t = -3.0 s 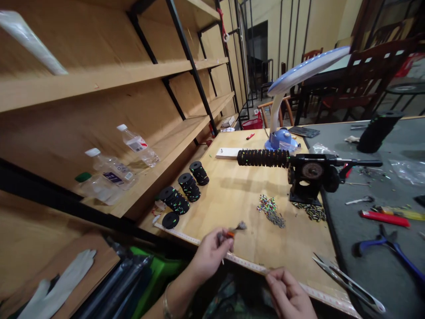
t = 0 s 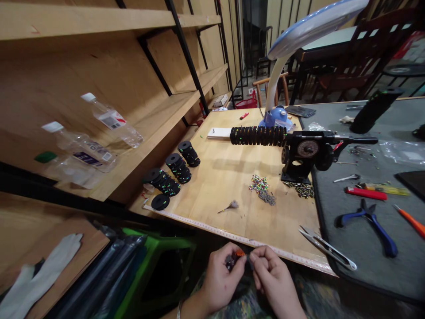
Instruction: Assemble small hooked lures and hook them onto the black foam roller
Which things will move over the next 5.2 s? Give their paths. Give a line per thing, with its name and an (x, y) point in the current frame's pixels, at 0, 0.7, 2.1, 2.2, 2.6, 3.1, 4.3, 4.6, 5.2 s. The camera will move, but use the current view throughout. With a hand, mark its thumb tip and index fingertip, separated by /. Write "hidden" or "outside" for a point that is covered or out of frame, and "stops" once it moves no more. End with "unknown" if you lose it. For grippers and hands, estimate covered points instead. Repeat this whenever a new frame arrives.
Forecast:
orange-tipped wire threader with tuft: (239, 253) (240, 257) (239, 260) (239, 258) (234, 239) (210, 195) (216, 192) stops
white-stemmed threader with dark beads: (230, 261) (231, 264) (235, 265) (235, 263) (218, 243) (198, 202) (233, 246) (238, 259) (234, 261)
left hand: (244, 256)/(245, 262) (246, 262)/(248, 267) (250, 263)/(253, 268) (249, 261)/(252, 263) (233, 245)/(233, 250) (209, 200)/(209, 199) (256, 247)/(250, 256) (251, 246)/(243, 245) (253, 257)/(242, 263)
right hand: (251, 253)/(252, 262) (258, 248)/(259, 259) (255, 251)/(255, 262) (254, 251)/(253, 260) (250, 260)/(254, 270) (259, 252)/(260, 262) (252, 256)/(247, 245) (258, 249)/(258, 260) (256, 258)/(257, 268)

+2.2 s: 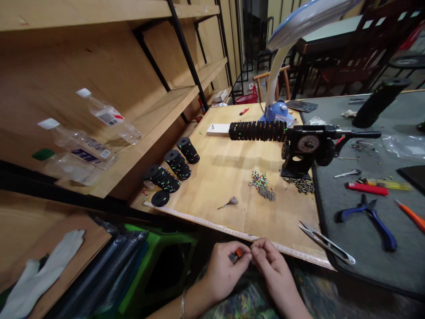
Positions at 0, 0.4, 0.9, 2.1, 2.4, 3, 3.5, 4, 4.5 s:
orange-tipped wire threader with tuft: (238, 253) (233, 234) (210, 192) (215, 189) stops
white-stemmed threader with dark beads: (234, 258) (217, 239) (197, 199) (232, 241) (236, 254) (233, 256) (230, 256) stops
left hand: (248, 256)/(251, 257) (232, 240)/(232, 245) (208, 196)/(209, 195) (255, 243)/(249, 251) (249, 242)/(242, 240) (252, 252)/(241, 258) (248, 255)/(238, 258) (245, 250)/(235, 256) (241, 252)/(232, 257)
right hand: (253, 247)/(252, 254) (249, 255)/(253, 264) (258, 247)/(259, 257) (251, 251)/(246, 240) (257, 244)/(257, 255) (254, 253)/(256, 262) (247, 259)/(249, 266) (247, 261)/(252, 272) (246, 261)/(252, 273)

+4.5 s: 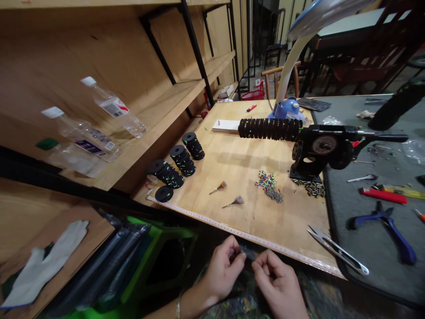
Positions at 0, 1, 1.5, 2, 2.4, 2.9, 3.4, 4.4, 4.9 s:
white-stemmed threader with dark beads: (234, 255) (237, 263) (237, 262) (240, 261) (234, 255) (231, 245) (231, 248) (233, 254) (233, 254)
left hand: (247, 254)/(237, 258) (246, 261)/(242, 266) (248, 261)/(245, 265) (251, 265)/(249, 266) (251, 255)/(247, 257) (246, 240)/(238, 246) (235, 229)/(228, 237) (250, 250)/(242, 255) (250, 252)/(243, 256)
right hand: (252, 264)/(258, 276) (252, 256)/(249, 253) (259, 248)/(259, 258) (256, 249)/(256, 259) (252, 258)/(252, 264) (262, 272)/(264, 279) (263, 268)/(266, 276) (252, 265)/(250, 271) (251, 264)/(249, 270)

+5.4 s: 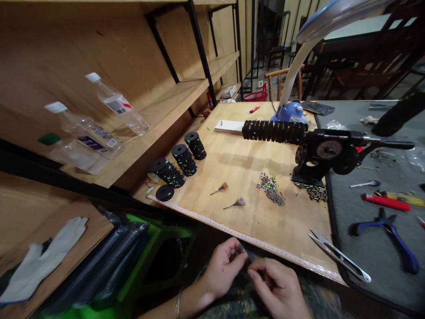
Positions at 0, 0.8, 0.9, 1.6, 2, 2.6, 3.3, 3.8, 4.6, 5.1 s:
white-stemmed threader with dark beads: (234, 256) (234, 256) (233, 256) (235, 259) (236, 263) (238, 264) (237, 260) (231, 243) (235, 251) (237, 237)
left hand: (250, 254)/(243, 258) (251, 253)/(243, 258) (251, 253)/(243, 258) (253, 257)/(245, 262) (251, 264)/(245, 268) (252, 266)/(248, 270) (253, 265)/(253, 269) (241, 239)/(241, 247) (246, 246)/(249, 248) (260, 240)/(253, 249)
right hand: (251, 271)/(249, 277) (251, 271)/(248, 278) (251, 271)/(248, 278) (252, 264)/(251, 269) (256, 259)/(251, 258) (261, 251)/(259, 260) (257, 257)/(255, 266) (262, 265)/(263, 278) (271, 261)/(274, 274) (268, 258)/(266, 265)

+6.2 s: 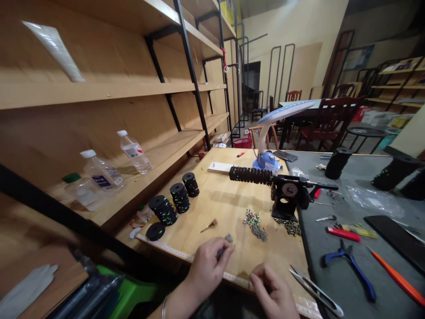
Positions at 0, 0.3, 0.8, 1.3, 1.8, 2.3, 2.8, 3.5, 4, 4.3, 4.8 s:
white-stemmed threader with dark beads: (220, 253) (205, 213) (206, 215) stops
left hand: (230, 247)/(231, 257) (205, 214)/(207, 210) (217, 212)/(217, 210) (288, 234)/(293, 238) (287, 233)/(295, 237) (252, 259)/(248, 258) (236, 258)/(235, 256) (235, 257)/(234, 257) (236, 256)/(235, 257) (238, 258)/(235, 256) (239, 260)/(236, 256)

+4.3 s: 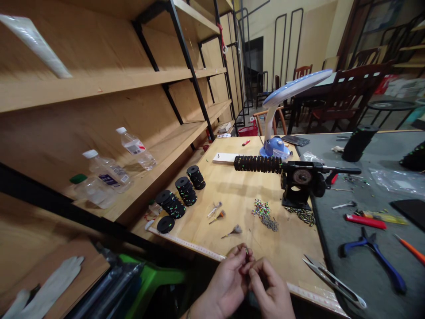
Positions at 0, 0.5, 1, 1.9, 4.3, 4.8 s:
left hand: (247, 249)/(244, 247) (249, 252)/(246, 248) (247, 254)/(247, 258) (225, 215)/(222, 222) (217, 220)/(222, 216) (219, 201)/(219, 196)
right hand: (250, 268)/(250, 279) (252, 258)/(250, 270) (249, 255)/(250, 267) (252, 231)/(246, 233) (260, 272)/(258, 283) unknown

